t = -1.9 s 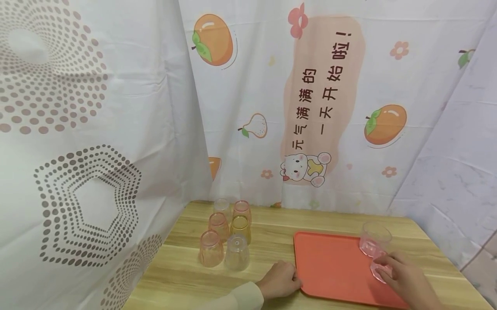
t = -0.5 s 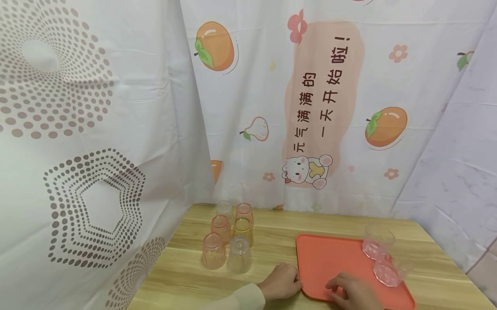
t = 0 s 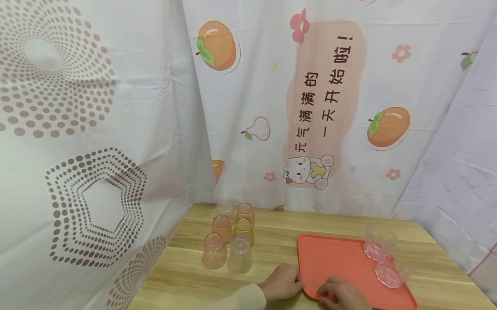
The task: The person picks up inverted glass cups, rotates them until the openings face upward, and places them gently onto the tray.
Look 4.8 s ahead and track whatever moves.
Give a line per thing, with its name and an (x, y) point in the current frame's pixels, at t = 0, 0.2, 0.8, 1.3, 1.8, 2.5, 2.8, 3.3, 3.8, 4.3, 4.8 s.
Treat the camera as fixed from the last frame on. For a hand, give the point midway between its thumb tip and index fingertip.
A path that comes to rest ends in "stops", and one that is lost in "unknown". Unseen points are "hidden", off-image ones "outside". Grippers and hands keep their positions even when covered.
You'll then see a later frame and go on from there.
clear glass cup: (240, 256) (240, 256) (240, 256) (240, 256) (241, 256) (243, 257) (243, 256) (243, 256) (243, 258) (247, 258) (254, 259)
left hand: (297, 291) (298, 291) (298, 291) (277, 262) (255, 252) (247, 251) (244, 252) (245, 253) (245, 253) (250, 252) (256, 254)

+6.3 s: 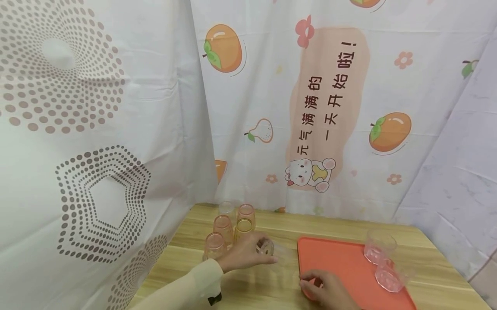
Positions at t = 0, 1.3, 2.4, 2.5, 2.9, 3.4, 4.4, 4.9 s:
clear glass cup: (276, 255) (293, 262) (318, 262) (322, 262) (327, 265) (336, 266) (360, 279) (372, 284)
left hand: (273, 256) (283, 268) (289, 287) (290, 289) (294, 290) (296, 292) stops
right hand: (300, 285) (309, 270) (334, 270) (336, 271) (342, 275) (352, 276) (373, 290) (382, 297)

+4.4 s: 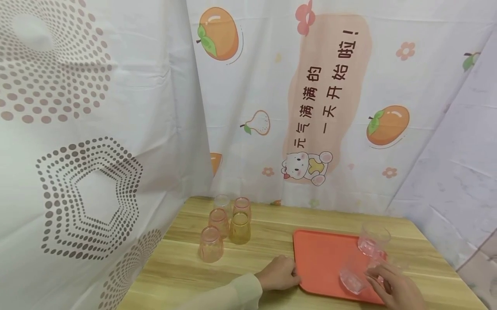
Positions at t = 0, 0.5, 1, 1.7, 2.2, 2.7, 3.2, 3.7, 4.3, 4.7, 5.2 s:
clear glass cup: (356, 274) (368, 278) (375, 280) stops
left hand: (294, 284) (294, 283) (294, 284) (294, 285) (293, 284) (293, 283) (294, 283) (294, 284) (295, 284) (293, 282) (270, 253)
right hand: (368, 284) (377, 290) (381, 294) (376, 286) (362, 282) (344, 284) (326, 291) (309, 299) stops

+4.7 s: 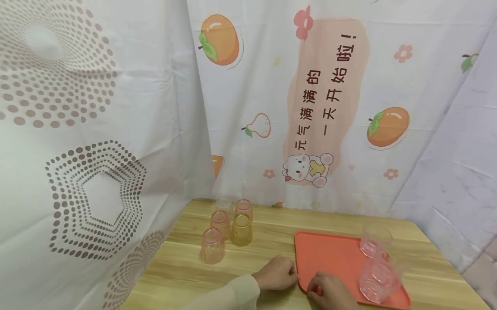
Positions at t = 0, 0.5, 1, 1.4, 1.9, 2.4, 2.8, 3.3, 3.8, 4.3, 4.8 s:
pink glass cup: (213, 246) (213, 246) (213, 246) (213, 246) (215, 250) (215, 248) (215, 248) (217, 250) (219, 254) (225, 254) (238, 254)
left hand: (294, 283) (271, 254) (233, 236) (217, 230) (215, 238) (215, 241) (216, 242) (216, 244) (217, 248) (223, 248) (232, 250)

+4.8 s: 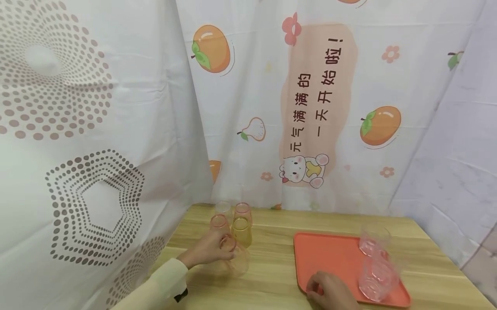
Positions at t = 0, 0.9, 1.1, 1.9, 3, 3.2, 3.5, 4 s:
pink glass cup: (235, 256) (256, 257) (261, 257) (277, 263) (292, 257) (297, 255) (302, 251) (311, 246)
left hand: (230, 252) (252, 252) (256, 253) (267, 259) (276, 275) (276, 278) (281, 281) (289, 283)
right hand: (307, 298) (299, 285) (295, 284) (292, 273) (304, 265) (307, 263) (312, 260) (319, 254)

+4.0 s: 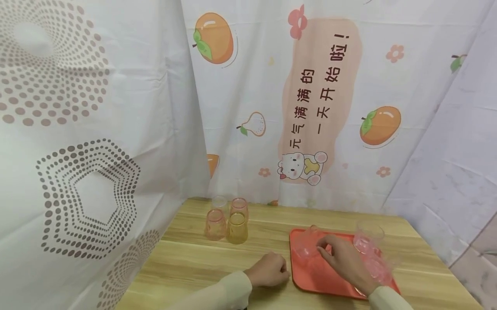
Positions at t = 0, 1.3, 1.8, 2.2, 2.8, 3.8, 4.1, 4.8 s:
pink glass cup: (309, 244) (328, 235) (337, 233) (339, 234) stops
right hand: (317, 252) (334, 238) (345, 239) (348, 241) (345, 239) (332, 252) (323, 264) (308, 286)

